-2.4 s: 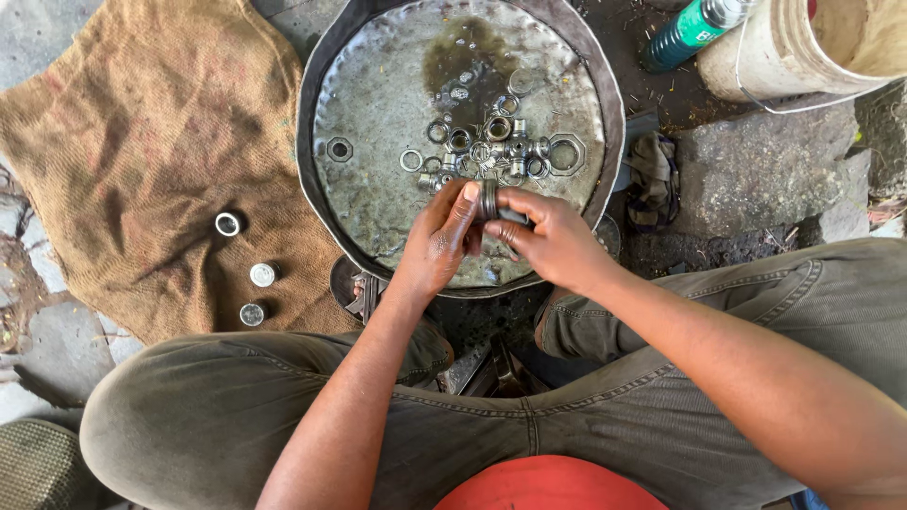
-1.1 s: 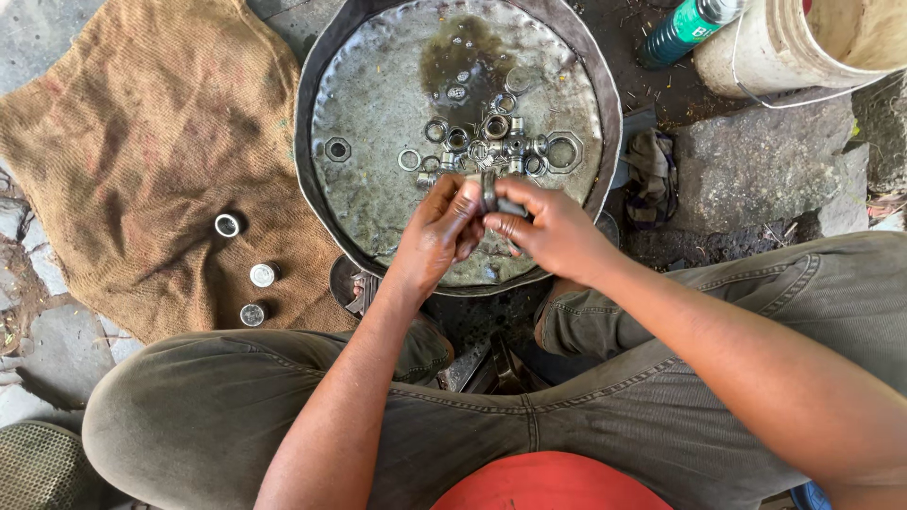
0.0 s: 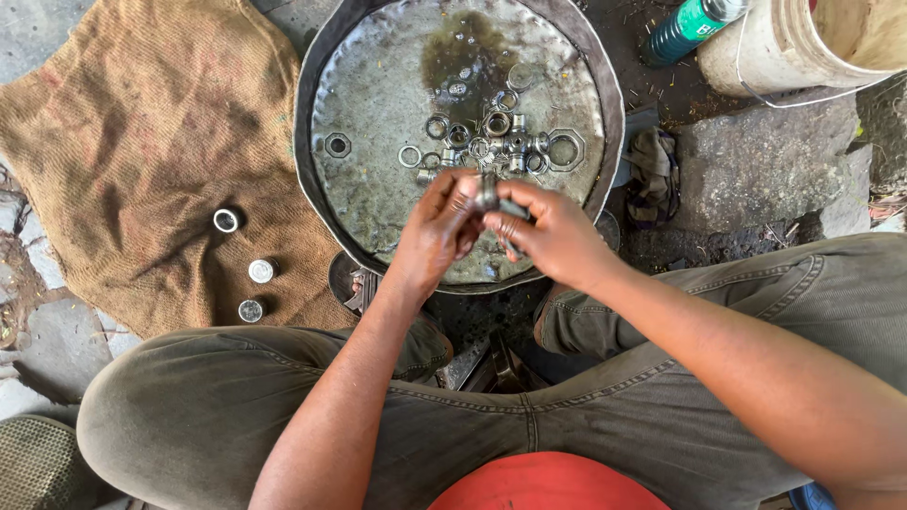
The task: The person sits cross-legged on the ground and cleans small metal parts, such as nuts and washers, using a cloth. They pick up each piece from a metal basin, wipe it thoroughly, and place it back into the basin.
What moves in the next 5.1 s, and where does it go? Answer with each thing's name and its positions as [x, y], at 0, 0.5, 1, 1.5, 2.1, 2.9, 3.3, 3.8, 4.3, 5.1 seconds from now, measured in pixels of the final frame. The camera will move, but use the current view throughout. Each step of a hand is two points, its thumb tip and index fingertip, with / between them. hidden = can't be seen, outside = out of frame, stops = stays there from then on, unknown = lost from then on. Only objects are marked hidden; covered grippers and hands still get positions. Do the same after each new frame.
metal bearing cup: [485, 194] [483, 199] [490, 194] [486, 193] [480, 197] [485, 196] [466, 202] [473, 218] [495, 232] [490, 233]
small grey cloth: [512, 210] [511, 213] [519, 217] [512, 214] [510, 211] [514, 216] [518, 178] [510, 216] [521, 216] [508, 222]
left hand: [466, 180]/[479, 192] [464, 178]/[484, 202] [473, 186]/[482, 191] [468, 184]/[477, 190] [466, 181]/[481, 198] [472, 186]/[476, 184] [437, 171]/[475, 208] [456, 179]/[481, 222] [487, 207]/[497, 206] [482, 199]/[500, 220]
right hand: [489, 219]/[483, 209] [488, 225]/[487, 209] [487, 207]/[481, 213] [482, 220]/[478, 219] [485, 225]/[484, 210] [490, 217]/[481, 215] [506, 196]/[498, 188] [493, 229]/[492, 212] [508, 236]/[519, 208] [506, 219]/[511, 205]

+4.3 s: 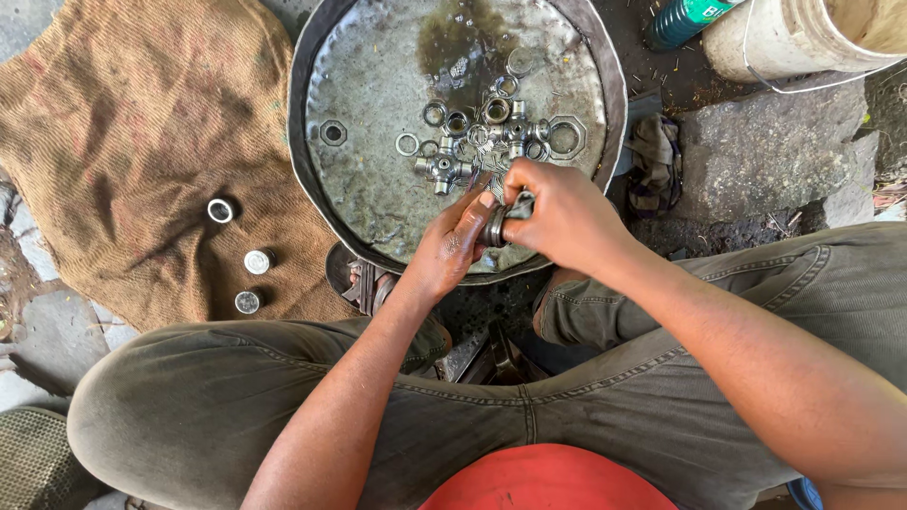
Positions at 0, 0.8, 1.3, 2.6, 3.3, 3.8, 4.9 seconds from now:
right hand: [505, 229]/[517, 200] [504, 211]/[508, 198] [510, 205]/[509, 192] [508, 218]/[506, 199] stops

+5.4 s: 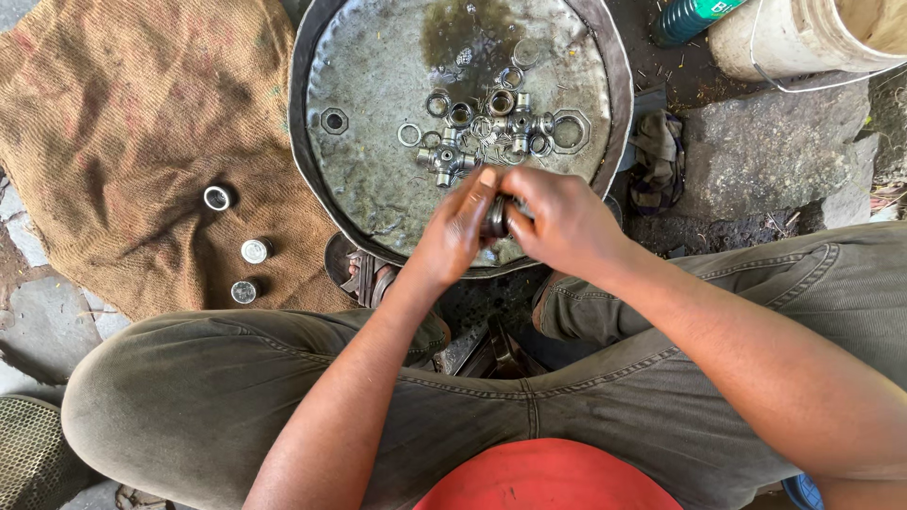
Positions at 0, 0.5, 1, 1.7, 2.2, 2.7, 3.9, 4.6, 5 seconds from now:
metal bearing cup: [495, 218] [495, 217] [504, 212] [502, 213] [504, 210] [494, 215] [495, 221] [475, 200] [487, 223]
small grey cloth: [516, 205] [514, 205] [526, 196] [521, 197] [526, 195] [514, 206] hidden [540, 153] [492, 208]
left hand: [489, 166]/[503, 181] [486, 173]/[509, 185] [497, 187]/[501, 168] [495, 177]/[499, 173] [497, 183]/[506, 163] [490, 166]/[506, 175] [495, 171]/[504, 192] [452, 163]/[500, 170] [475, 179]/[494, 182]
right hand: [509, 205]/[511, 189] [511, 205]/[510, 191] [518, 209]/[512, 185] [505, 202]/[508, 184] [507, 200]/[505, 186] [506, 203]/[511, 189] [513, 206]/[518, 193] [558, 165]/[534, 127] [507, 217]/[494, 198]

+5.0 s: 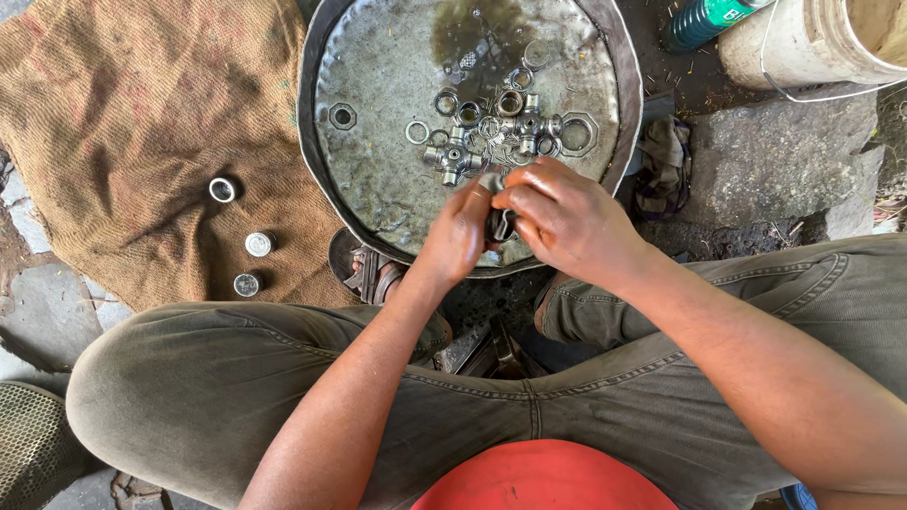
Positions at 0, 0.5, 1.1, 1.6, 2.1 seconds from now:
small grey cloth: [502, 208] [519, 209] [506, 213] [516, 212] [531, 201]

